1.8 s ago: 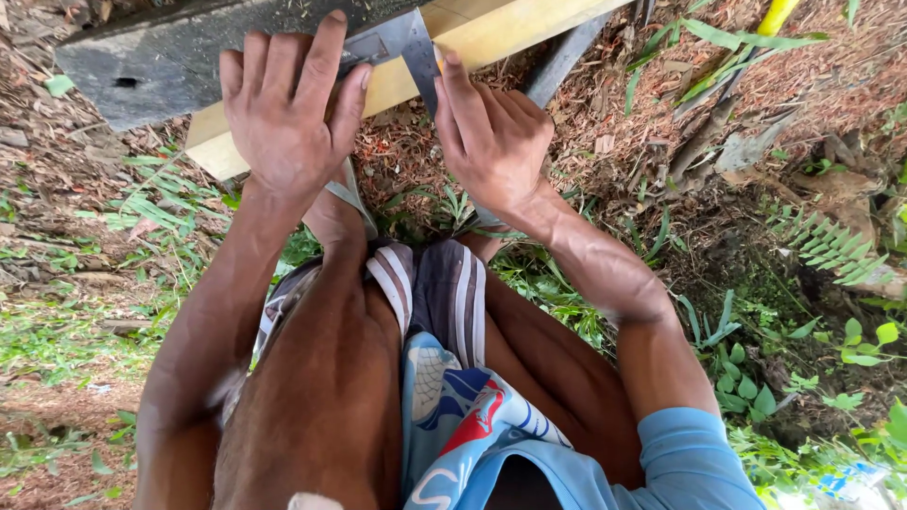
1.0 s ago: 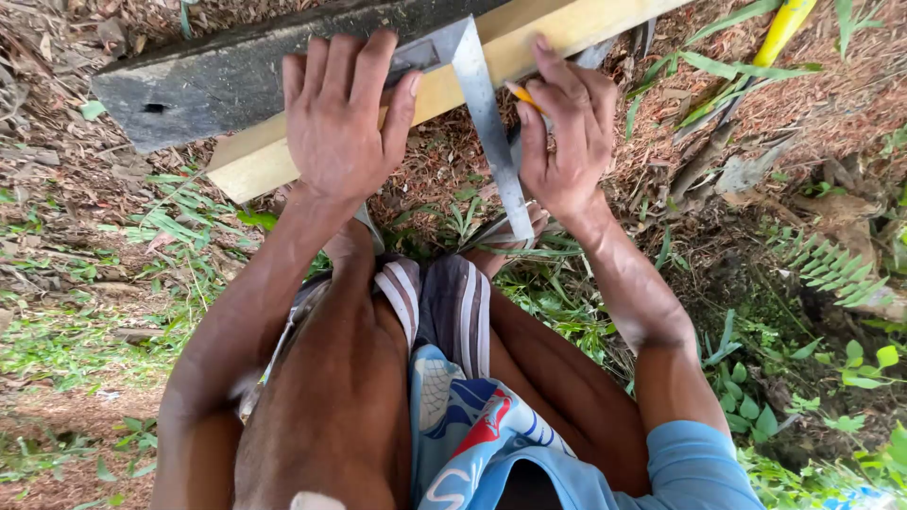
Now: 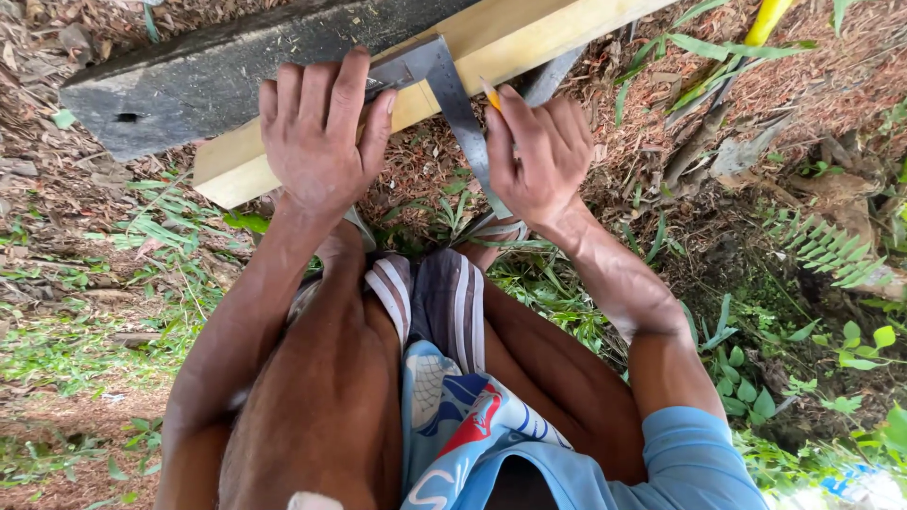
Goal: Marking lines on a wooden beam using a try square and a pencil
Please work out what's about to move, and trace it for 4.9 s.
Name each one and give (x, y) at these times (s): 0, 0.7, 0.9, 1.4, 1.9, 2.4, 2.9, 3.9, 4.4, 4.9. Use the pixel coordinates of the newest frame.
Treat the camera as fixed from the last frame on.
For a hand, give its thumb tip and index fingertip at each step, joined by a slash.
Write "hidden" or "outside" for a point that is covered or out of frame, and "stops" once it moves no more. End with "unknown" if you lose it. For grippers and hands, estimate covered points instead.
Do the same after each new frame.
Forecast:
light yellow wooden beam: (482, 50) (481, 92) (454, 111) (448, 82) (418, 167) (418, 167) (423, 161) (623, 376) (536, 190) (525, 150)
metal try square: (445, 79) (452, 93) (508, 91) (693, 153) (540, 137) (376, 155) (619, 149) (787, 227) (695, 238) (583, 167)
short yellow pencil: (492, 96) (474, 190) (505, 169) (666, 174) (547, 197) (470, 216) (625, 177) (774, 257) (726, 234) (584, 184)
left hand: (393, 95)/(362, 56) (397, 90)/(367, 47) (431, 156)/(327, 69) (427, 186)/(366, 128) (396, 199)/(340, 157) (315, 155)/(295, 136) (452, 198)/(408, 143) (431, 305)/(497, 272) (425, 183)/(450, 66) (459, 103)/outside
right hand: (492, 112)/(500, 96) (481, 183)/(476, 181) (523, 174)/(515, 166) (675, 189)/(657, 189) (559, 199)/(541, 212) (482, 212)/(473, 225) (645, 184)/(609, 190) (796, 273)/(745, 257) (742, 241)/(701, 238) (599, 191)/(568, 196)

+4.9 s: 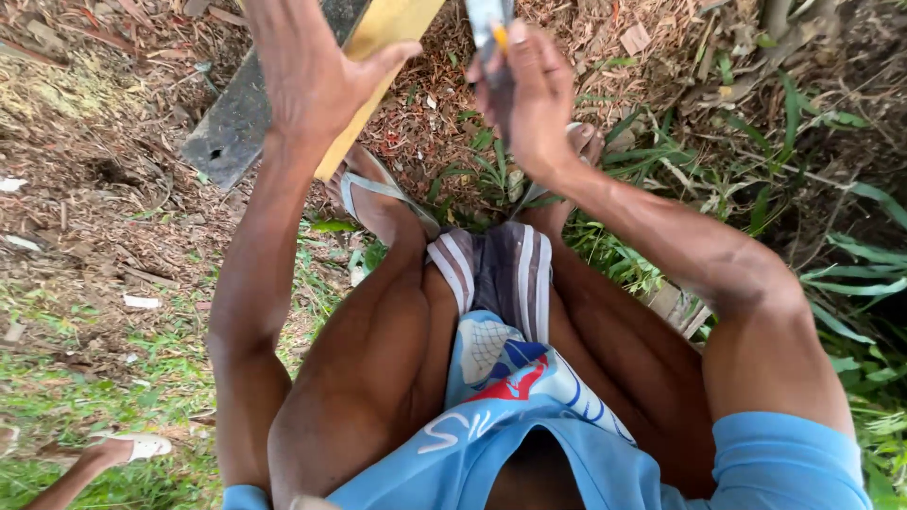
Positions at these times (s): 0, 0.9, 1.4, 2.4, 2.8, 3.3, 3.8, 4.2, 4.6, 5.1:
light yellow wooden beam: (397, 21) (340, 10) (415, 52) (442, 61) (442, 61) (442, 61) (418, 68) outside outside outside
metal try square: (486, 17) outside outside outside outside outside outside outside outside (386, 11)
short yellow pencil: (500, 38) (686, 22) (723, 15) (720, 17) (620, 36) (597, 13) outside outside (462, 34) (400, 65)
dark weathered plank: (255, 99) (255, 99) (255, 99) (255, 99) (255, 99) (227, 30) (202, 27) stops
left hand: (412, 44)/outside (413, 139)/(387, 111) (369, 124)/(306, 27) (241, 29)/outside (277, 128)/(217, 62) (287, 79)/(181, 58) (407, 105)/(370, 58) (366, 6)/outside (363, 3)/outside unknown
right hand: (520, 36)/(495, 62) (717, 20)/(661, 54) (761, 15)/(701, 48) (759, 19)/(695, 58) (646, 27)/(608, 64) (619, 7)/(590, 47) outside/(608, 20) outside/(614, 30) (486, 32)/(453, 56) (417, 68)/(395, 89)

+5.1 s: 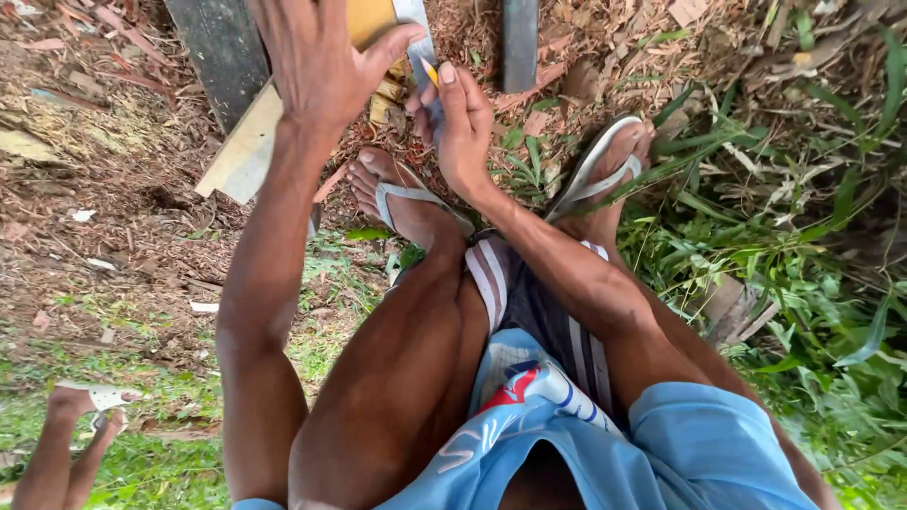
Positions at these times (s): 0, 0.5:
light yellow wooden beam: (381, 9) outside
metal try square: (412, 17) outside

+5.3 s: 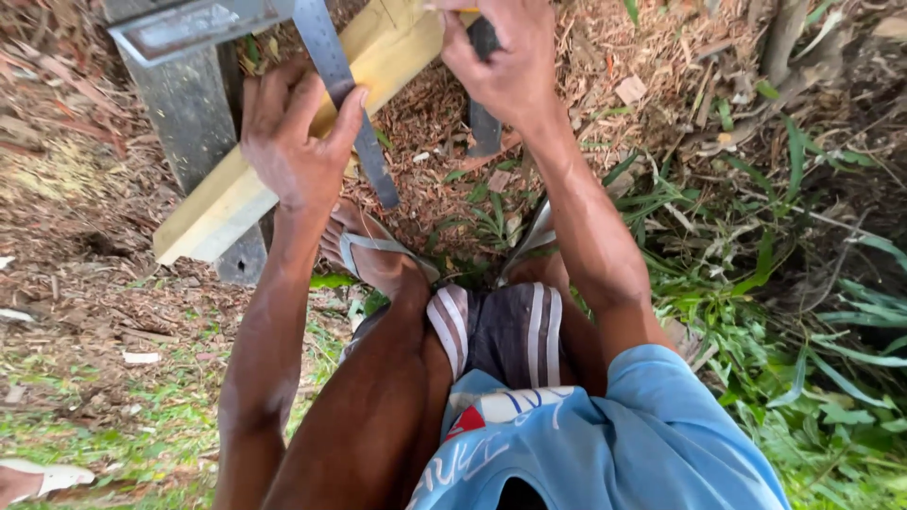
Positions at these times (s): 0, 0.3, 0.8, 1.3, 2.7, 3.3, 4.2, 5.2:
light yellow wooden beam: (390, 50) (398, 23) (419, 14) (400, 29) (395, 10) (395, 7) (399, 40) (413, 30)
metal try square: (317, 34) (319, 24) (338, 40) (347, 53) (313, 4) (315, 4) outside outside
short yellow pencil: (456, 10) (448, 3) (480, 10) (483, 14) outside outside hidden (390, 162)
left hand: (361, 78)/(325, 81) (364, 75)/(326, 73) (369, 81)/(336, 78) (373, 91)/(341, 86) (355, 68)/(331, 71) (356, 66)/(330, 76) (313, 51)/(303, 35) (387, 77)/(380, 3)
right hand: (448, 14)/(440, 5) (444, 8)/outside (464, 16)/(454, 6) (473, 21)/(464, 17) outside outside (414, 182)/(388, 155) (377, 165)/(371, 158)

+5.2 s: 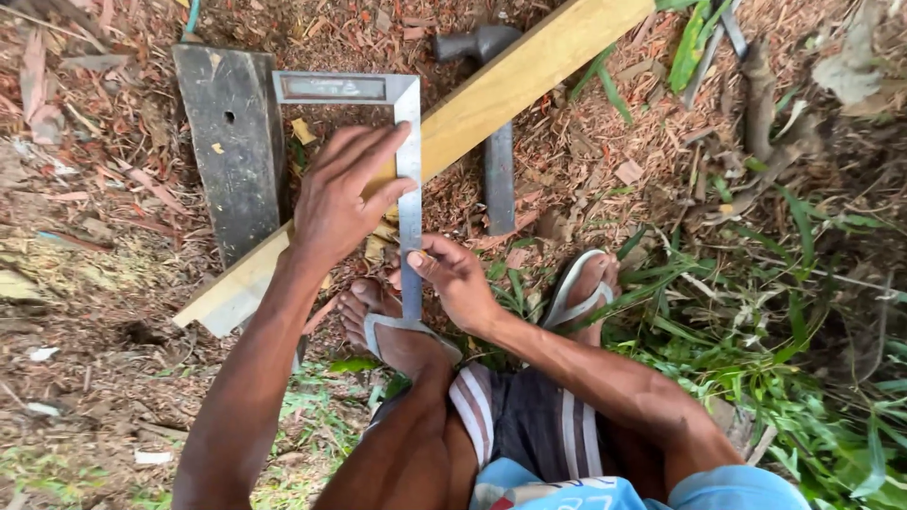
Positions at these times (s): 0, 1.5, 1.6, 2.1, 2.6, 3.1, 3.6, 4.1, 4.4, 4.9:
short yellow pencil: (412, 252) hidden hidden hidden (441, 249) (446, 250) (479, 187) (425, 140) (425, 148) (451, 210)
left hand: (409, 182)/(404, 126) (433, 192)/(406, 127) (434, 192)/(407, 126) (437, 195)/(408, 128) (439, 197)/(411, 132) (436, 195)/(410, 132) (430, 195)/(407, 132) stops
right hand: (400, 255)/(395, 249) (434, 257)/(424, 259) (434, 256)/(426, 259) (435, 256)/(425, 257) (435, 254)/(426, 254) (436, 255)/(425, 257) (489, 214)/(470, 189) (433, 152)/(424, 140) (435, 160)/(427, 151) (459, 236)/(440, 225)

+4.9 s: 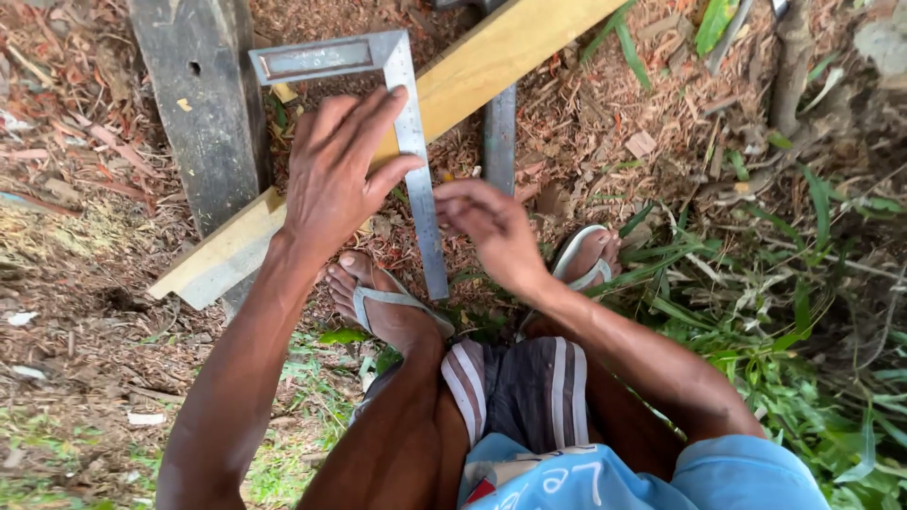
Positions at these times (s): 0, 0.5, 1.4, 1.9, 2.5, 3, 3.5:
light yellow wooden beam: (422, 106) (444, 92) (442, 90) (444, 88) (438, 87) (440, 79) (425, 92)
metal try square: (401, 76) (429, 54) (426, 49) (428, 48) (430, 42) (426, 42) (421, 48)
short yellow pencil: (446, 178) hidden hidden hidden hidden (502, 108) (447, 95)
left hand: (423, 162)/(394, 88) (456, 142)/(424, 65) (450, 139)/(423, 62) (446, 142)/(420, 60) (445, 139)/(419, 59) stops
right hand: (455, 207)/(434, 195) (457, 181)/(450, 188) (452, 178)/(443, 183) (454, 180)/(441, 183) (454, 181)/(440, 178) (507, 141)/(496, 98) (456, 117)/(444, 91)

